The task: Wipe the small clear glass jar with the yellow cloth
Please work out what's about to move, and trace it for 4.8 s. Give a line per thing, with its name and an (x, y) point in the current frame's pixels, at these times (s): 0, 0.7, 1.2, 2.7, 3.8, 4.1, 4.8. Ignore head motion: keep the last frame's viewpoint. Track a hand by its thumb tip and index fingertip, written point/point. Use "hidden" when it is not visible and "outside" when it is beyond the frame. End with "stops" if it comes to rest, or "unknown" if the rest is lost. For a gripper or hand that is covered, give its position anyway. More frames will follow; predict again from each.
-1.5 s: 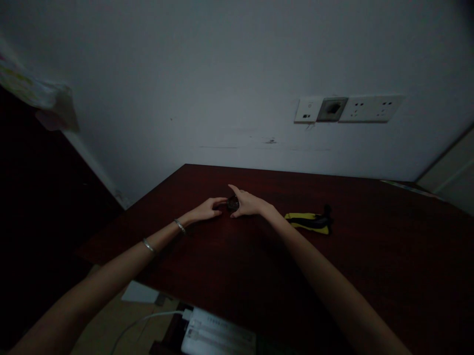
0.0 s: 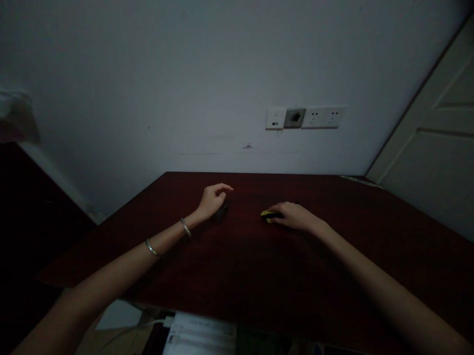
yellow cloth with black trim: hidden (241, 212) (221, 214) (211, 233) (215, 229) stops
left hand: (223, 195)/(232, 191) (232, 208)/(236, 213) (220, 213)/(225, 211) (187, 228)/(183, 230) (282, 204)/(277, 192) (280, 204)/(274, 194) (277, 204)/(273, 196)

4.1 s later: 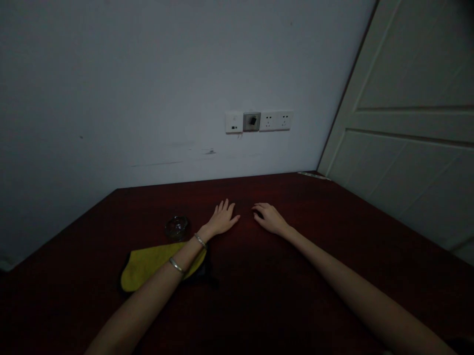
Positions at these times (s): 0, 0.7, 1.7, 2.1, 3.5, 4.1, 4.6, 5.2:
small clear glass jar: (178, 228) (178, 228) (178, 228) (178, 228) (178, 228) (178, 228) (176, 221) (181, 214)
yellow cloth with black trim: (161, 267) (161, 267) (161, 267) (161, 267) (166, 245) (169, 240) (173, 238) (181, 230)
left hand: (240, 216)/(235, 205) (238, 216)/(234, 207) (208, 199)/(212, 186) (156, 230)/(159, 210) (127, 247)/(130, 246) (147, 227)/(154, 223) (153, 217)/(164, 215) (163, 209)/(174, 209)
right hand: (252, 215)/(251, 208) (256, 214)/(251, 210) (216, 218)/(217, 201) (178, 239)/(179, 212) (199, 223)/(192, 224) (176, 217)/(178, 211) (170, 217)/(174, 212) unknown

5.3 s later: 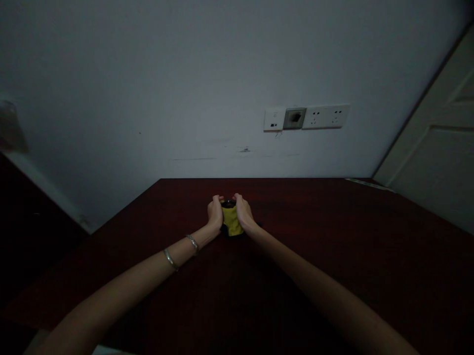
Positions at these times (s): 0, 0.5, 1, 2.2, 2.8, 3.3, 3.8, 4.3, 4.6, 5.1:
small clear glass jar: (229, 204) (285, 208) (299, 212) (304, 222) stops
yellow cloth with black trim: (232, 221) (283, 226) (293, 232) (291, 241) (306, 227) (311, 215) (324, 207) (302, 207) (302, 213) (304, 197)
left hand: (217, 197)/(225, 198) (270, 199)/(276, 202) (281, 205)/(288, 212) (278, 224)/(276, 209) (306, 212)/(297, 188) (312, 220)/(315, 206) (290, 207)/(284, 196) (289, 206)/(291, 198) (279, 188)/(286, 197) (295, 203)/(281, 185)

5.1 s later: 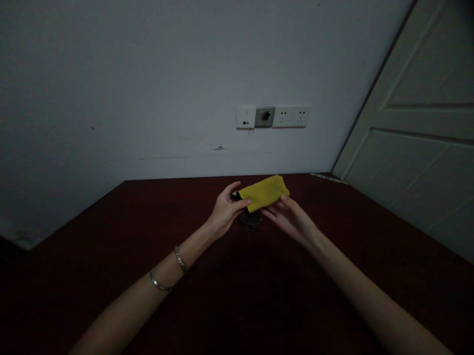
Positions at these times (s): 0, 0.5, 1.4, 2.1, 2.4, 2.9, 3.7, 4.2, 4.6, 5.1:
yellow cloth with black trim: (263, 194) (283, 199) (253, 208) (249, 203) (247, 201) (246, 201) (258, 203) (258, 212) (262, 197) (267, 198)
left hand: (252, 202)/(242, 183) (255, 234)/(245, 197) (255, 233)/(242, 202) (255, 230)/(246, 209) (254, 230)/(245, 212) (255, 230)/(247, 212) (253, 231)/(245, 212) (254, 232)/(244, 210) (255, 233)/(242, 204) (256, 223)/(242, 197)
right hand: (279, 196)/(269, 187) (279, 194)/(281, 189) (261, 209)/(251, 205) (255, 217)/(249, 224) (254, 217)/(249, 225) (254, 216)/(250, 222) (249, 222)/(247, 222) (251, 216)/(246, 216) (262, 197)/(253, 187) (267, 192)/(265, 190)

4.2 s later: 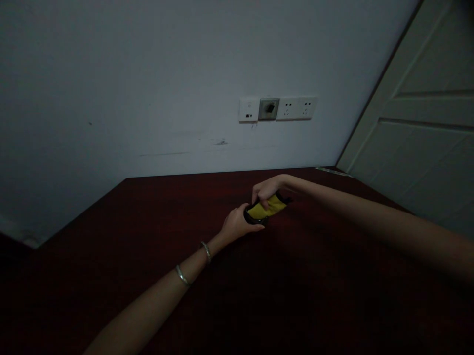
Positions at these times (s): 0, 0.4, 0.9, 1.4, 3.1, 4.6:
small clear glass jar: (255, 216) (257, 213) (262, 215) (262, 215) (268, 218) (265, 221)
yellow cloth with black trim: (267, 207) (272, 192) (278, 192) (253, 188) (260, 212) (254, 213)
left hand: (263, 228)/(251, 206) (265, 229)/(249, 199) (266, 219)/(249, 192) (254, 189)/(254, 182) (254, 217)/(259, 219) (254, 211)/(264, 224)
right hand: (261, 211)/(255, 212) (272, 192)/(262, 181) (279, 186)/(275, 185) (270, 205)/(267, 183) (261, 232)/(261, 205) (260, 234)/(261, 209)

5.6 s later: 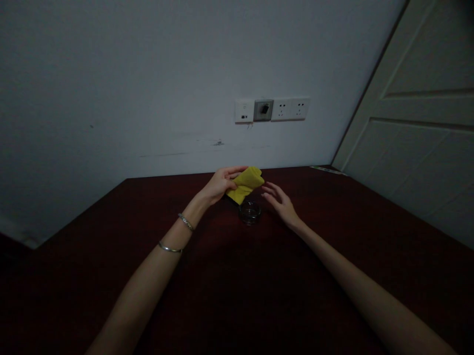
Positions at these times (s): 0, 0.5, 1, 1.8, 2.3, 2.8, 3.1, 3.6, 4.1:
yellow cloth with black trim: (245, 184) (262, 189) (281, 192) (263, 199) (258, 197) (259, 196) (258, 194) (257, 190) hidden
left hand: (234, 190)/(249, 169) (251, 195)/(257, 169) (237, 219)/(244, 193) (248, 225)/(249, 204) stops
right hand: (265, 195)/(265, 182) (264, 191)/(267, 184) (282, 187)/(281, 184) (262, 202)/(252, 198) (259, 209)/(252, 215) (259, 212)/(254, 216) (257, 212)/(255, 215) (250, 215)/(250, 214) unknown

